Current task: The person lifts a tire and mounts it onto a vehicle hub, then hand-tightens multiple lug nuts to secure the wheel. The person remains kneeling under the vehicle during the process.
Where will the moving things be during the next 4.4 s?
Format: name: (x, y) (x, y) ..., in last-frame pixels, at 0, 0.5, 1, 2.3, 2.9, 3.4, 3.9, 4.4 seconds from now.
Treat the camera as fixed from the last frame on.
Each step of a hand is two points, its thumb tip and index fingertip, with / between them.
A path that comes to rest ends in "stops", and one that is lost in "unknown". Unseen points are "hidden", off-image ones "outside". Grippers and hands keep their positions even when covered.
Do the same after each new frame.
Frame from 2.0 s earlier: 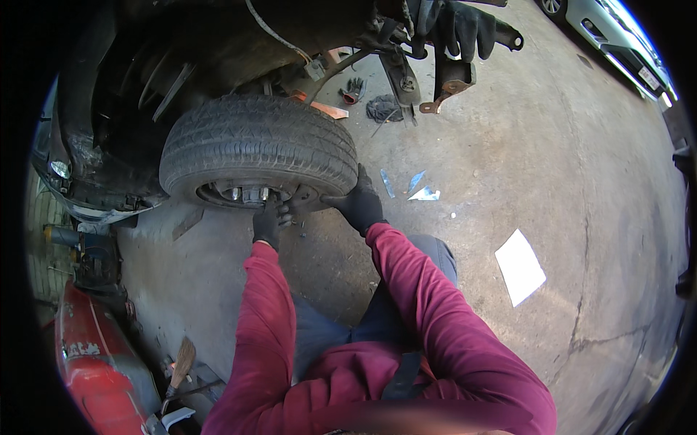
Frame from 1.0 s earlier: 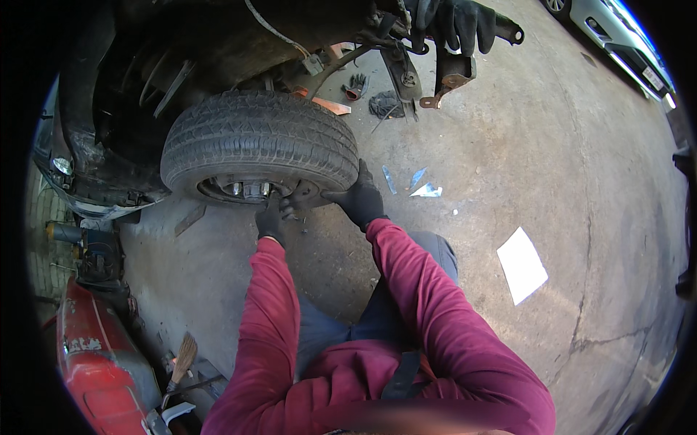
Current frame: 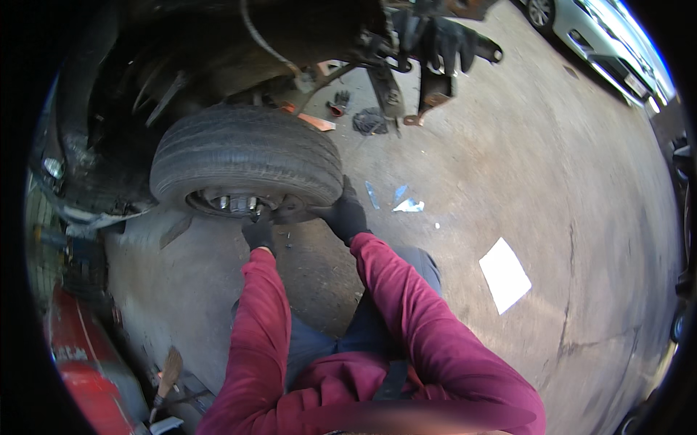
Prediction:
left hand: (260, 205)/(262, 209) (258, 206)/(262, 210) (258, 206)/(264, 207) (259, 206)/(262, 210) (259, 206)/(263, 210) (264, 208)/(266, 213) (266, 209)/(269, 212) (230, 213)/(235, 214)

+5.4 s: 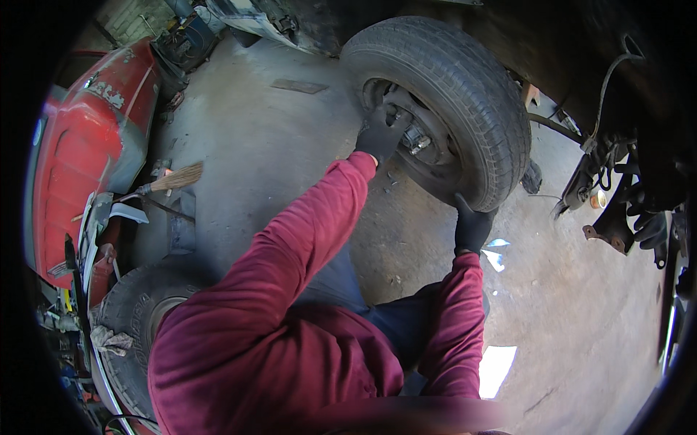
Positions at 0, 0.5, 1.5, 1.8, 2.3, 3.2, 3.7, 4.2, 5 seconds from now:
chrome lug nut: (416, 150) (416, 150) (416, 150) (416, 150) (416, 150) (430, 155) (437, 152) stops
left hand: (404, 118)/(396, 113) (404, 118)/(397, 118) (402, 121)/(394, 114) (403, 119)/(395, 113) (408, 123)/(403, 118) (406, 122)/(408, 133) (418, 125)/(425, 138) (414, 124)/(415, 131) (418, 128)/(416, 134)
right hand: (460, 195)/(493, 190) (459, 196)/(492, 192) (459, 198)/(493, 195) (461, 194)/(493, 191) (460, 198)/(465, 205) (432, 147)/(436, 143) (440, 145)/(449, 142) (435, 151)/(445, 146) (450, 147)/(437, 145)

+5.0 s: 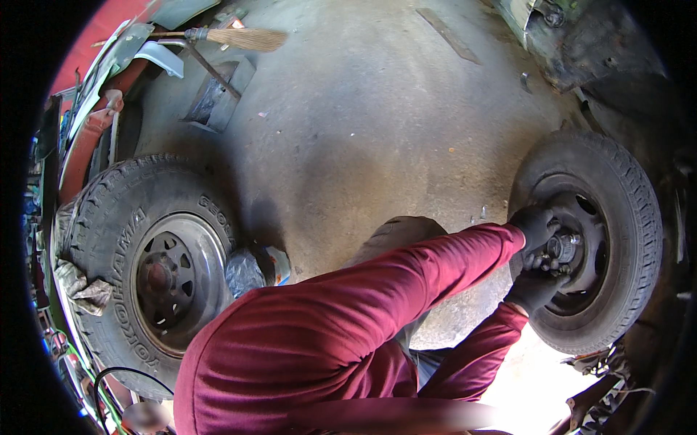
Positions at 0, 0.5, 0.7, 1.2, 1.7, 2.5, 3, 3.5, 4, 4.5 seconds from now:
left hand: (558, 226)/(548, 220) (558, 225)/(551, 221) (557, 226)/(556, 220) (555, 221)/(552, 224) (552, 219)/(546, 226) (552, 220)/(548, 224) (551, 220)/(550, 224) (552, 214)/(551, 224) (551, 222)/(546, 218) (573, 240)/(568, 224)
right hand: (564, 268)/(557, 253) (565, 267)/(559, 257) (566, 274)/(557, 257) (569, 273)/(552, 260) (567, 267)/(549, 256) (568, 270)/(552, 256) (570, 269)/(554, 256) (569, 266)/(559, 254) (548, 260)/(539, 242) (545, 251)/(544, 232)

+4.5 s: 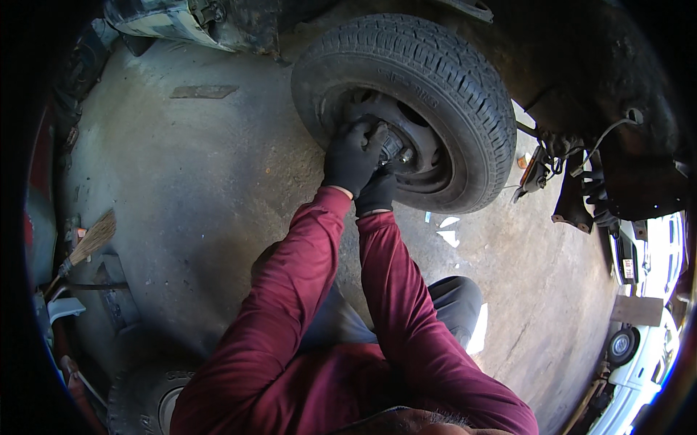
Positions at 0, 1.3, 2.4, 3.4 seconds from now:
right hand: (391, 157)/(373, 147) (412, 190)/(410, 185) (464, 134)/(502, 111) (513, 194)/(511, 183)

